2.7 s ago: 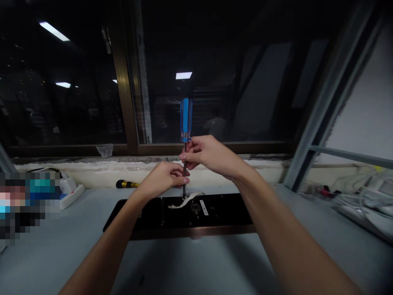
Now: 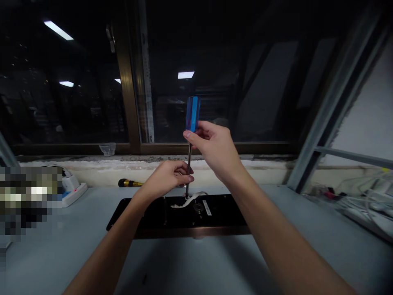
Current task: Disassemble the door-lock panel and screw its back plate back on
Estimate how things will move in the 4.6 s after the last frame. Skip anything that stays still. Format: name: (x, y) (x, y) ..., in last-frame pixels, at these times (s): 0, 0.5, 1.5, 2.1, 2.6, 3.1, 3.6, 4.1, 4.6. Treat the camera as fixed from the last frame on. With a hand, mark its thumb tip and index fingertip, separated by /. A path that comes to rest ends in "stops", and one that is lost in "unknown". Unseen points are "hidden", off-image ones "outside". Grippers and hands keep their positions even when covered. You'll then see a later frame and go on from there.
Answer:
blue-handled screwdriver: (190, 138) (189, 138) (195, 135) (223, 113) (261, 94) (252, 103) (236, 131) (230, 140) (217, 136)
small black screw: hidden hidden (186, 197) (187, 183) (176, 207) (164, 237) (149, 275) stops
left hand: (193, 180)/(191, 178) (193, 180)/(190, 177) (193, 185)/(192, 180) (181, 191)/(186, 188) (154, 272)/(161, 286) (161, 254)/(166, 264) (196, 214)/(205, 198) (202, 216)/(202, 198) (194, 195)/(194, 204)
right hand: (184, 133)/(185, 131) (182, 136)/(184, 131) (187, 131)/(191, 124) (216, 107)/(222, 99) (247, 90)/(257, 83) (242, 97)/(253, 91) (226, 128)/(229, 118) (220, 136)/(225, 125) (208, 133)/(218, 123)

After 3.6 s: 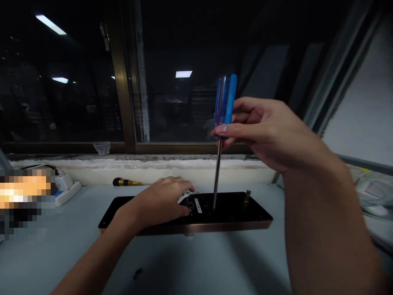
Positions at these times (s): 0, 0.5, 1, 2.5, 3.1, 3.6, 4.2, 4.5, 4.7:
blue-handled screwdriver: (222, 133) (219, 141) (207, 137) (212, 140) (218, 136) (213, 140) (216, 140) stops
left hand: (186, 212)/(196, 197) (192, 213)/(194, 196) (185, 194)/(185, 202) (190, 201)/(187, 199) stops
right hand: (212, 130)/(216, 120) (209, 137)/(214, 126) (198, 134)/(207, 124) (203, 139)/(209, 128) (210, 135)/(216, 126) (206, 140)/(210, 128) (212, 138)/(212, 128) stops

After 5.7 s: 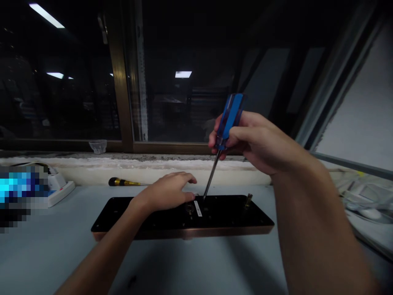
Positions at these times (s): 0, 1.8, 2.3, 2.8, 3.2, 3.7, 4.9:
blue-handled screwdriver: (221, 143) (207, 141) (214, 141) (212, 140) (212, 141) (212, 142) (241, 129)
left hand: (194, 196)/(198, 187) (209, 193)/(204, 195) (207, 191)/(213, 188) (208, 192)/(207, 191) (208, 194)/(208, 194) (210, 193)/(205, 195) (213, 207)/(213, 197)
right hand: (225, 143)/(217, 129) (203, 130)/(204, 109) (213, 122)/(215, 93) (203, 128)/(208, 99) (199, 130)/(205, 119) (194, 130)/(205, 127) (223, 106)/(232, 107)

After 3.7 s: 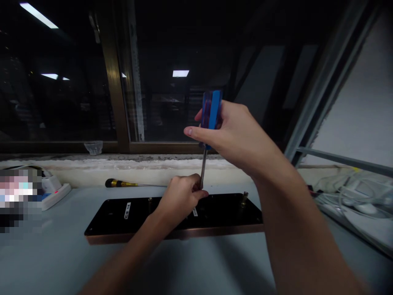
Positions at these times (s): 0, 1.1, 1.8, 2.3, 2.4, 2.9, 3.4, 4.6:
blue-handled screwdriver: (206, 141) (233, 128) (268, 114) (265, 119) (261, 120) (256, 127) (229, 141) (217, 145)
small black screw: hidden (203, 199) (211, 207) hidden hidden hidden (140, 272) (140, 272)
left hand: (206, 193)/(200, 195) (208, 207)/(208, 197) (215, 214)/(218, 221) (150, 265)/(152, 287) unknown
right hand: (186, 129)/(197, 126) (215, 104)/(224, 105) (254, 80)/(268, 86) (243, 88)/(259, 90) (242, 89)/(258, 91) (237, 93)/(248, 93) (216, 92)/(218, 109) (206, 105)/(213, 122)

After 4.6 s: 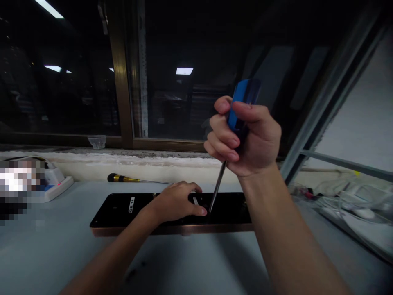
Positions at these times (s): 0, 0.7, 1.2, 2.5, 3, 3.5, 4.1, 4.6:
blue-handled screwdriver: (232, 141) (219, 139) (219, 140) (228, 138) (236, 140) (230, 140) (227, 139) (239, 134)
left hand: (206, 212)/(204, 193) (214, 210)/(217, 208) (220, 212)/(210, 208) (221, 208)/(212, 206) (219, 208)/(218, 206) (218, 207)/(223, 204) (215, 212)/(219, 206) (207, 217)/(218, 208)
right hand: (224, 100)/(228, 118) (205, 99)/(215, 109) (210, 109)/(210, 87) (217, 109)/(220, 95) (231, 103)/(232, 83) (230, 109)/(221, 101) (218, 116)/(222, 107) (230, 107)/(234, 96)

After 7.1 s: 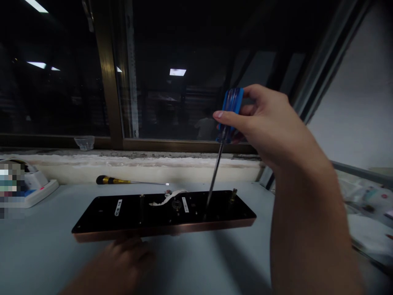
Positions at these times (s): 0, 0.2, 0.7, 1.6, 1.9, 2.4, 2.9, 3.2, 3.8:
blue-handled screwdriver: (223, 143) (228, 140) (234, 142) (239, 145) (245, 143) (237, 145) (234, 144) stops
left hand: (130, 257)/(147, 273) (141, 250)/(154, 265) (144, 239)/(165, 230) (134, 241)/(165, 230) (135, 240)/(165, 230) (134, 242)/(165, 229) (135, 243)/(165, 230) (136, 244)/(165, 230) (133, 243)/(165, 230)
right hand: (212, 115)/(225, 108) (215, 117)/(226, 109) (217, 115)/(228, 107) (238, 116)/(231, 105) (249, 119)/(245, 93) (271, 55)/(227, 91) (264, 57)/(232, 87) (246, 70)/(230, 100) (264, 57)/(224, 94)

